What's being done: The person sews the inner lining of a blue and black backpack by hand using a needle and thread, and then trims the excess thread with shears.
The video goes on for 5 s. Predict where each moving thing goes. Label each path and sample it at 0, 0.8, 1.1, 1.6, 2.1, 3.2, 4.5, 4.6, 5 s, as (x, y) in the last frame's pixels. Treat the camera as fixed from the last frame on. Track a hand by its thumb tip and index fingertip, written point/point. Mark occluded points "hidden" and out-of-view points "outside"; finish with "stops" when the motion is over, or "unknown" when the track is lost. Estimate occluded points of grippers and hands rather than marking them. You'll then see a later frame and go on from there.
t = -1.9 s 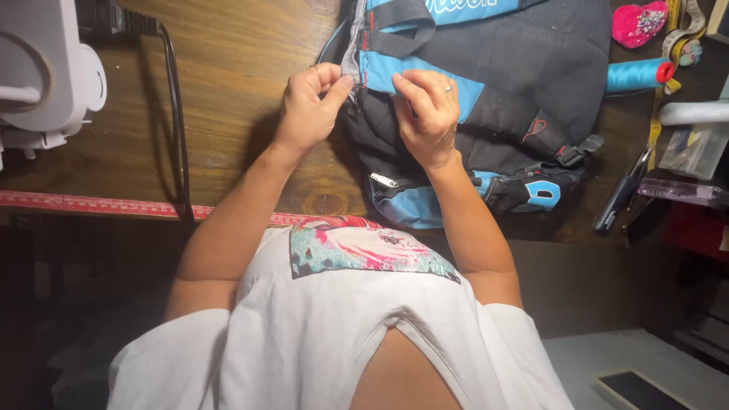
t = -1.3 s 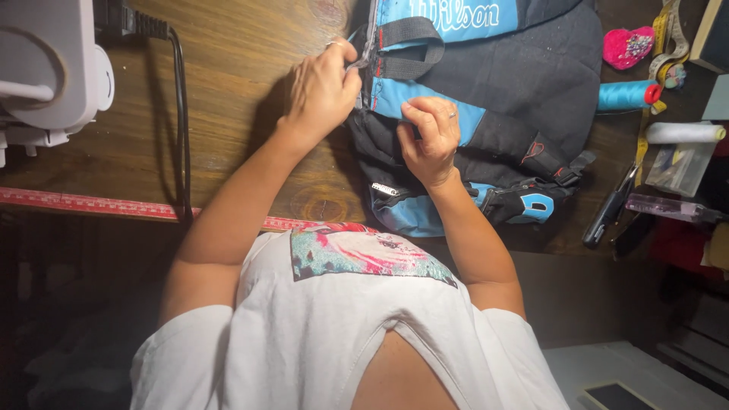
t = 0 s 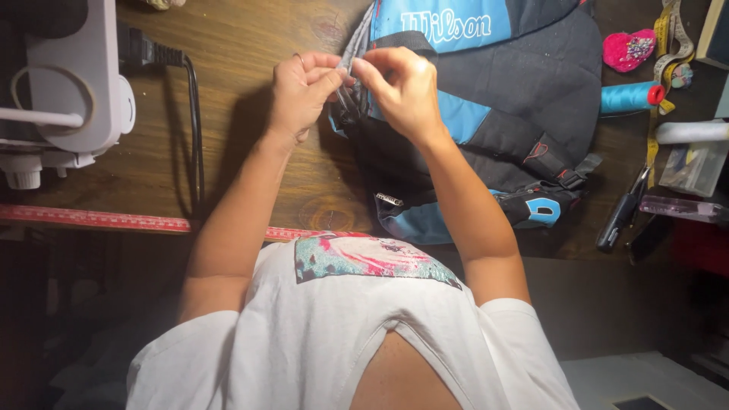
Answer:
blue and black Wilson backpack: (469, 112) (472, 113) (470, 113) (472, 111) (472, 114) (466, 113) (451, 106) stops
left hand: (344, 71)/(342, 65) (351, 69)/(355, 56) (347, 69)/(349, 62) (349, 66)/(352, 61) (342, 55)/(343, 58) (341, 84)/(337, 70) outside outside outside
right hand: (356, 63)/(362, 65) (359, 53)/(362, 49) (359, 57)/(366, 63) (407, 20)/(405, 32) (409, 86)/(407, 70) (407, 100)/(404, 91) (562, 280)/(597, 272) (569, 277)/(605, 273) (528, 181)/(553, 157)

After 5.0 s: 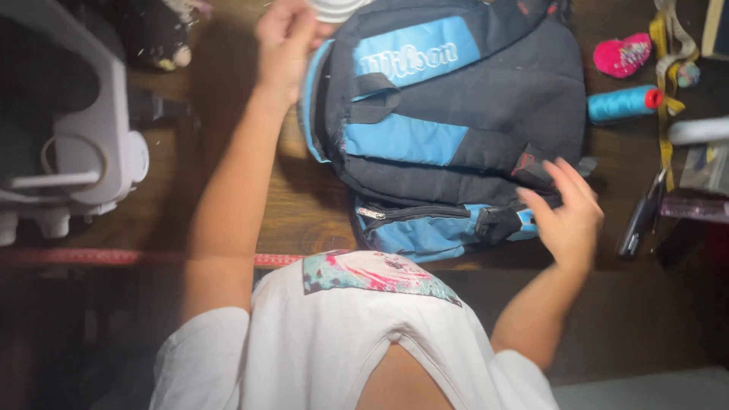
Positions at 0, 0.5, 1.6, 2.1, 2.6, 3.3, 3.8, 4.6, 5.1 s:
blue and black Wilson backpack: (447, 128) (428, 119) (430, 134) (445, 139) (438, 142) (438, 133) stops
metal scissors: hidden hidden hidden hidden hidden hidden (397, 61) outside hidden
black handheld tool: (640, 225) (640, 225) (665, 211) (638, 164) (625, 182) (609, 205) stops
left hand: (314, 12)/(312, 7) (292, 15)/(287, 19) (278, 36)/(268, 44) (363, 106)/(363, 118) (311, 68)/(309, 70) (299, 28)/(299, 37) (296, 24)/(291, 25) unknown
right hand: (524, 191)/(547, 165) (499, 86)/(530, 52) (647, 209)/(666, 217) (628, 145)/(643, 143) unknown

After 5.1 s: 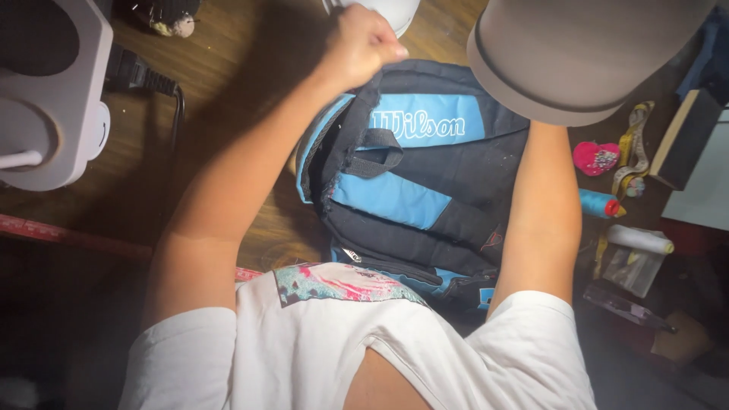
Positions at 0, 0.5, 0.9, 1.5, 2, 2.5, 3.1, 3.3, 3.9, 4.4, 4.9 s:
blue and black Wilson backpack: (431, 182) (437, 185) (441, 188) (441, 191) (449, 195) (446, 199) (453, 208) (452, 214) (459, 245) (461, 220) (462, 211)
left hand: (405, 55)/(395, 55) (333, 145)/(316, 127) (305, 143)/(301, 111) (320, 137)/(288, 107) (334, 147)/(325, 158) (337, 179)/(332, 175) (390, 282)/(376, 244) (395, 321)/(390, 310) (418, 208)/(445, 204) (427, 143)/(439, 150) (395, 151)/(351, 153)
right hand: (520, 43)/(512, 42) (452, 87)/(464, 86) (385, 157)/(398, 150) (384, 152)/(394, 144) (361, 170)/(349, 160) (359, 177)/(357, 167) (369, 197)/(405, 188) (361, 189)/(368, 169) (436, 282)/(415, 258) (420, 229)/(418, 215) (393, 225)/(395, 199)

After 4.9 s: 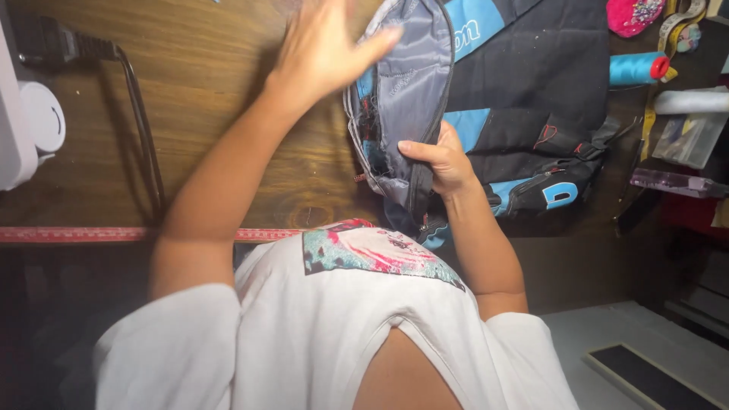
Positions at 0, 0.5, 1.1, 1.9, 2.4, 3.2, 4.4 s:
blue and black Wilson backpack: (478, 114) (475, 118) (474, 122) (476, 135) (474, 132) (473, 121) (472, 119)
left hand: (385, 59)/(335, 73) (377, 61)/(382, 42) (357, 115)/(363, 100) (382, 131)/(362, 89) (380, 129)/(362, 135) (379, 85)/(371, 75) (377, 94)/(374, 80)
right hand: (400, 145)/(398, 116) (418, 123)/(417, 90) (422, 124)/(423, 96) (401, 134)/(397, 98) (413, 125)/(406, 97) (451, 97)/(428, 65) (414, 113)/(409, 87)

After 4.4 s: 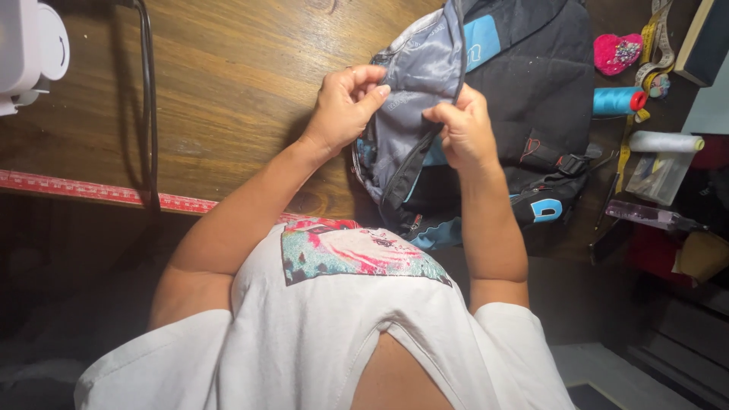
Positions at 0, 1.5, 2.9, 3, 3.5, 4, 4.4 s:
blue and black Wilson backpack: (476, 120) (486, 117) (489, 114) (490, 114) (479, 114) stops
left hand: (388, 89)/(386, 76) (423, 74)/(421, 80) (440, 46)/(425, 82) (446, 56)/(426, 84) (405, 46)/(400, 40) (396, 55)/(393, 52) (399, 37)/(386, 46)
right hand: (423, 107)/(420, 83) (433, 83)/(436, 68) (436, 94)/(448, 74) (436, 93)/(451, 72) (408, 66)/(417, 51) (399, 61)/(412, 43) (392, 46)/(407, 34)

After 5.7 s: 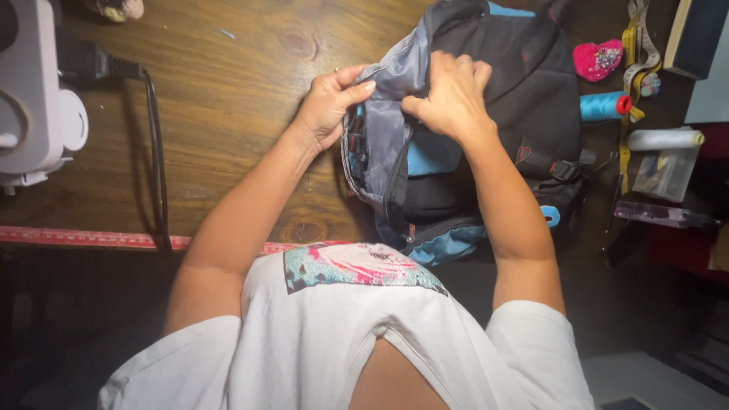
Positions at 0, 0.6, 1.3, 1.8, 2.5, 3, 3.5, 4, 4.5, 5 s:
blue and black Wilson backpack: (465, 131) (462, 126) (469, 129) (473, 137) (464, 130) (461, 121) (458, 130) (450, 127) stops
pink heart pincushion: (598, 59) (598, 59) (598, 59) (599, 54) (600, 47) (529, 22) outside outside outside hidden
left hand: (376, 91)/(380, 70) (374, 89)/(383, 78) (370, 88)/(378, 76) (370, 81)/(374, 71) (367, 88)/(369, 84) (374, 76)/(376, 71) (374, 91)/(376, 83) (373, 92)/(375, 84) (380, 92)/(383, 82) (385, 95)/(386, 82)
right hand: (408, 102)/(432, 73) (373, 55)/(382, 55) (379, 73)/(377, 60) (389, 77)/(384, 54) (579, 77)/(601, 38) (507, 50)/(527, 20) outside outside (403, 80)/(406, 83) (396, 83)/(401, 85)

